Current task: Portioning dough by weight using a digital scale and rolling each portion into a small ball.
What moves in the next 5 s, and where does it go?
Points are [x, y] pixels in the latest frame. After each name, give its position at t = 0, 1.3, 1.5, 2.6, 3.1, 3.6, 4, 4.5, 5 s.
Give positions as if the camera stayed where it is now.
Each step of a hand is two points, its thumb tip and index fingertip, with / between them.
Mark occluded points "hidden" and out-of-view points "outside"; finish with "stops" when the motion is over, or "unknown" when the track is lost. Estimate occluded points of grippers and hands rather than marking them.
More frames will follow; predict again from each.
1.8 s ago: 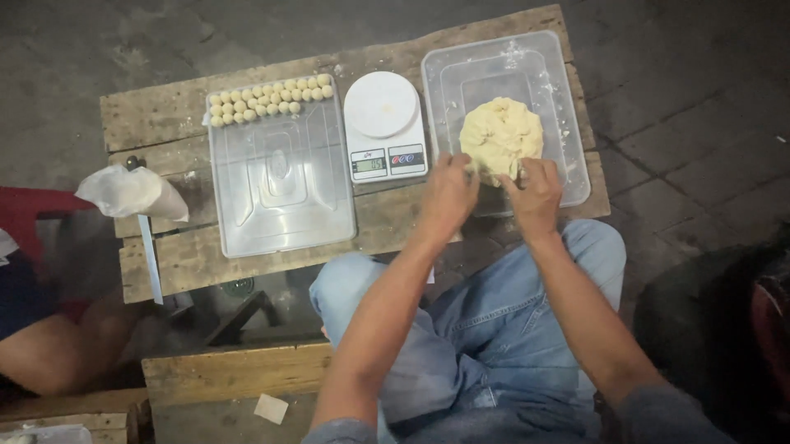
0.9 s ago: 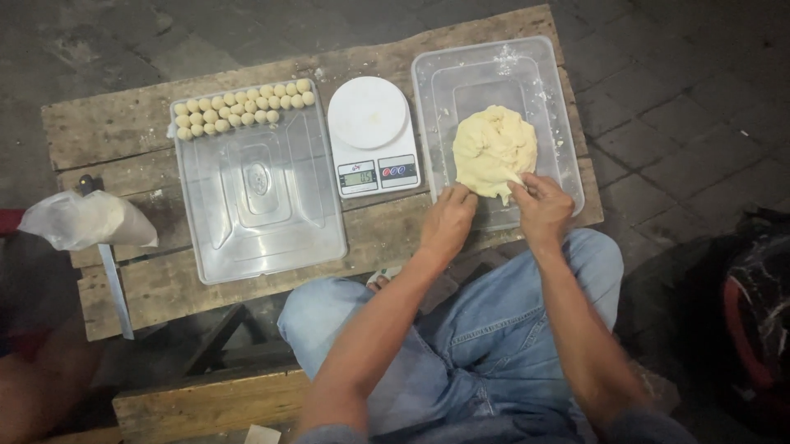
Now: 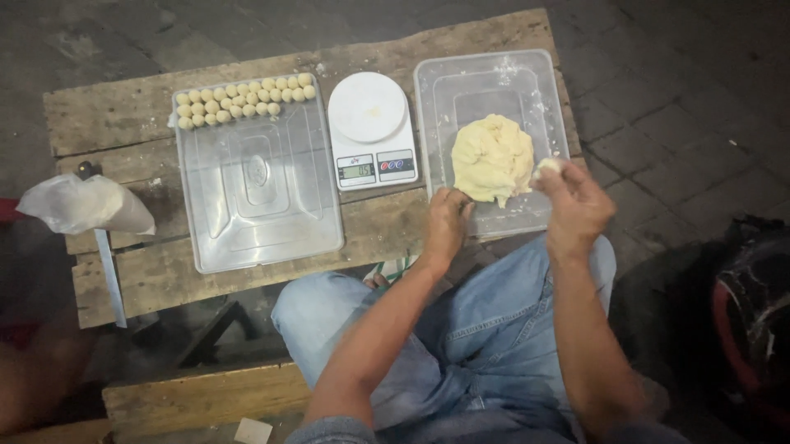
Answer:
small yellow dough portion: [548, 166] [428, 169] [412, 164] [370, 106] [370, 106] [370, 106] [370, 106] [371, 103] [394, 169]
left hand: [470, 202]/[467, 201] [427, 179]/[420, 165] [407, 170]/[397, 162] [391, 174]/[389, 174] [446, 231]/[443, 219] [451, 237]/[455, 228] [408, 214]/[407, 200] [401, 200]/[394, 182] [382, 163]/[383, 158]
right hand: [539, 170]/[557, 159] [463, 177]/[469, 159] [416, 176]/[419, 155] [508, 167]/[518, 160] [498, 194]/[509, 184] [492, 167]/[505, 159] [391, 107]/[390, 100] [376, 102]/[374, 94] [411, 171]/[410, 160]

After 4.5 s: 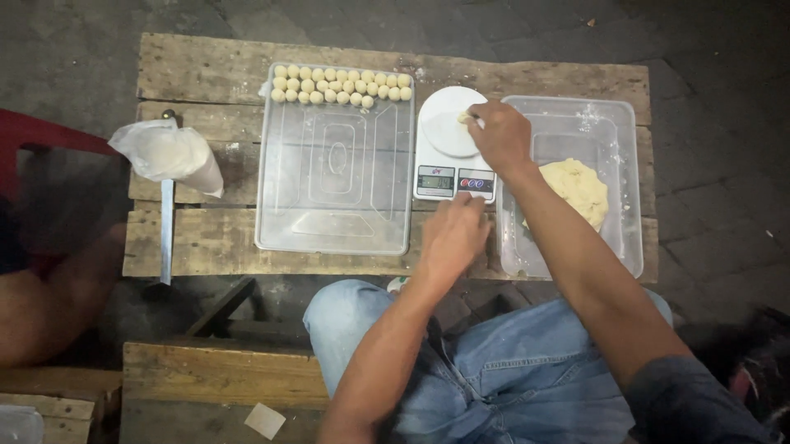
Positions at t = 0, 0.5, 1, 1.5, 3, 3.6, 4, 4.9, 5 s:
small yellow dough portion: [465, 118] [492, 192] [509, 211] hidden hidden hidden [469, 215] [387, 98] [381, 95]
left hand: [485, 223]/[481, 203] [490, 184]/[487, 179] [510, 198]/[505, 206] [510, 204]/[520, 213] [489, 260]/[485, 197] [516, 212]/[524, 231] [460, 189]/[479, 194] [339, 166]/[337, 153] [338, 164]/[337, 151]
right hand: [471, 119]/[470, 111] [507, 197]/[506, 186] [514, 213]/[525, 200] [502, 228]/[508, 206] [485, 241]/[488, 186] [479, 260]/[470, 192] [474, 215]/[484, 190] [392, 107]/[386, 83] [389, 106]/[383, 83]

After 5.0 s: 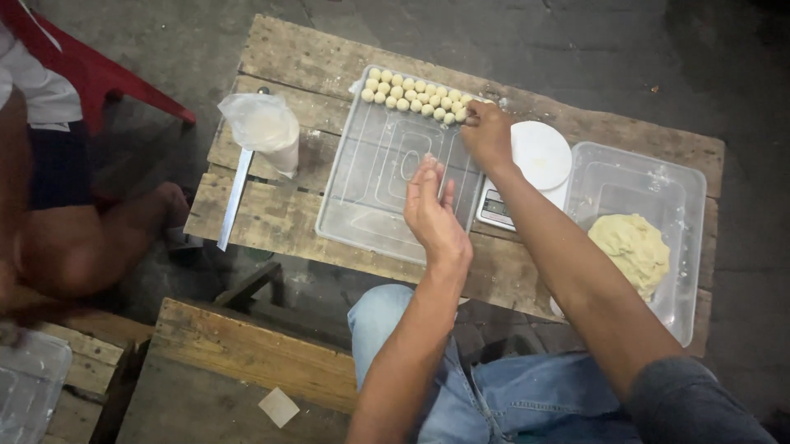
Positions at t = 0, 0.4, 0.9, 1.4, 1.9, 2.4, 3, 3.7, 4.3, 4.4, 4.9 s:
small yellow dough portion: hidden hidden hidden hidden hidden hidden [637, 304] [617, 278] [590, 246] [587, 237] [537, 161]
left hand: [430, 173]/[428, 161] [432, 173]/[433, 162] [505, 194]/[499, 185] [570, 321]/[575, 309] [570, 313]/[571, 307] [568, 310]/[568, 307] [572, 308]/[571, 305] [623, 296]/[608, 262] [589, 246]/[578, 234] [588, 241]/[576, 230] [511, 188]/[502, 180]
right hand: [466, 129]/[466, 106] [467, 132]/[468, 111] [561, 177]/[575, 157] [673, 302]/[683, 293] [617, 282]/[644, 276] [622, 286]/[637, 282] [628, 300]/[641, 298] [645, 300]/[636, 270] [586, 254]/[595, 244] [585, 241]/[593, 233] [545, 157]/[545, 152]

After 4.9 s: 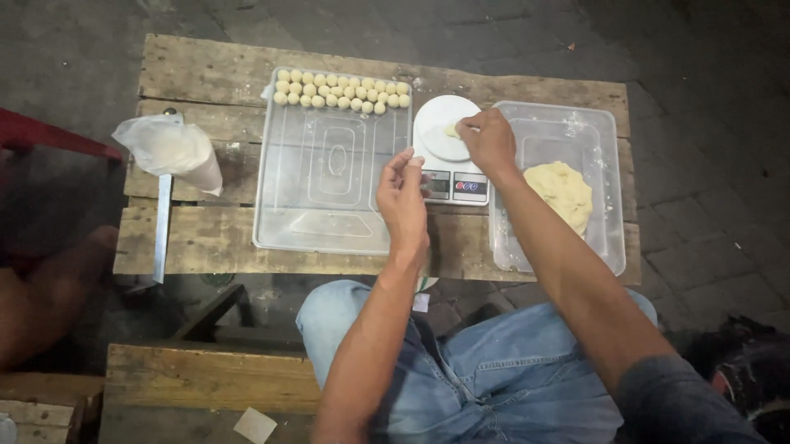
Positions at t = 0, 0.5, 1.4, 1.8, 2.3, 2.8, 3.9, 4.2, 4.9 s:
left hand: [421, 159]/[414, 153] [430, 161]/[424, 153] [454, 167]/[449, 169] [494, 231]/[496, 223] [513, 265]/[518, 247] [517, 262]/[524, 254] [479, 261]/[481, 255] [479, 258]/[477, 259] [474, 230]/[471, 230]
right hand: [462, 125]/[461, 120] [476, 131]/[475, 124] [551, 156]/[561, 152] [555, 251]/[573, 242] [555, 229]/[568, 224] [565, 228]/[578, 223] [473, 122]/[473, 113] [475, 125]/[474, 119] [461, 130]/[466, 120]

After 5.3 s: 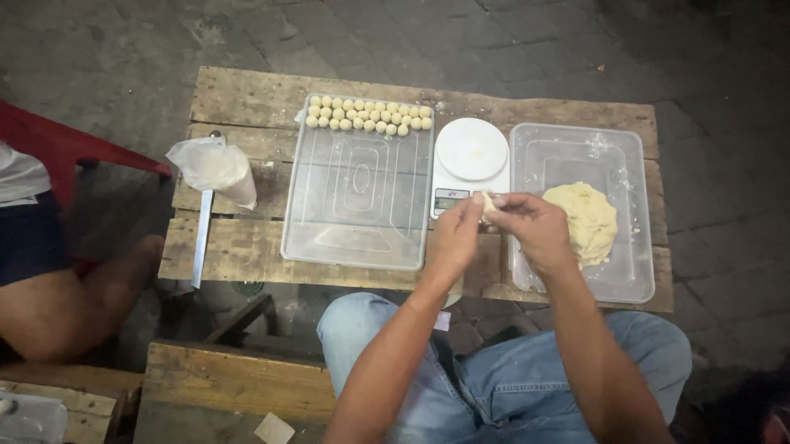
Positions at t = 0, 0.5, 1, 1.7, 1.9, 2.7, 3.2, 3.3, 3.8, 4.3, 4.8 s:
small yellow dough portion: [488, 203] [527, 230] hidden hidden hidden hidden hidden hidden [490, 234] [453, 193] [414, 134]
left hand: [489, 199]/[489, 194] [528, 236]/[537, 223] [494, 220]/[502, 200] [504, 256]/[512, 270] [477, 213]/[529, 202] [461, 237]/[488, 220] [484, 221]/[513, 235] [482, 212]/[513, 216] [483, 201]/[506, 193] [458, 198]/[461, 183] [413, 139]/[417, 114]
right hand: [488, 213]/[499, 197] [531, 232]/[528, 222] [497, 262]/[499, 251] [522, 259]/[528, 210] [471, 300]/[467, 242] [480, 240]/[498, 203] [457, 264]/[478, 205] [480, 270]/[469, 227] [503, 216]/[505, 157] [659, 270]/[666, 248] [662, 262]/[657, 250]

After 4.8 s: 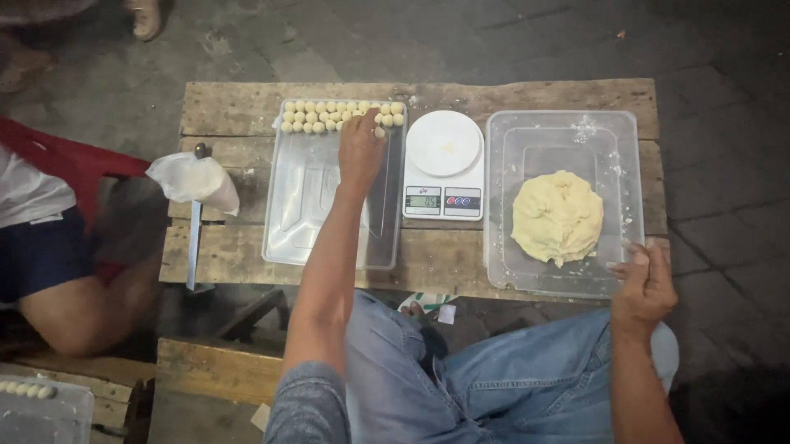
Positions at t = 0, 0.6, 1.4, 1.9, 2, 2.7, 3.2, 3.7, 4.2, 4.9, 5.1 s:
small yellow dough portion: hidden hidden hidden hidden hidden [558, 257] [519, 230] [436, 152] [428, 153] [434, 153] [443, 149]
left hand: [380, 137]/[379, 112] [389, 136]/[379, 134] [521, 281]/[522, 273] [518, 280]/[515, 272] [516, 279]/[515, 272] [518, 276]/[516, 262] [524, 295]/[521, 293] [520, 310]/[517, 318] [516, 308]/[514, 315] [504, 298]/[502, 296] [492, 283]/[488, 286]
right hand: [643, 256]/[640, 242] [644, 256]/[648, 241] [564, 269]/[577, 253] [543, 247]/[571, 228] [543, 239]/[561, 224] [546, 263]/[563, 252] [522, 229]/[531, 216] [438, 155]/[435, 144] [471, 190]/[475, 177] [440, 164]/[444, 148] [441, 150]/[448, 141]

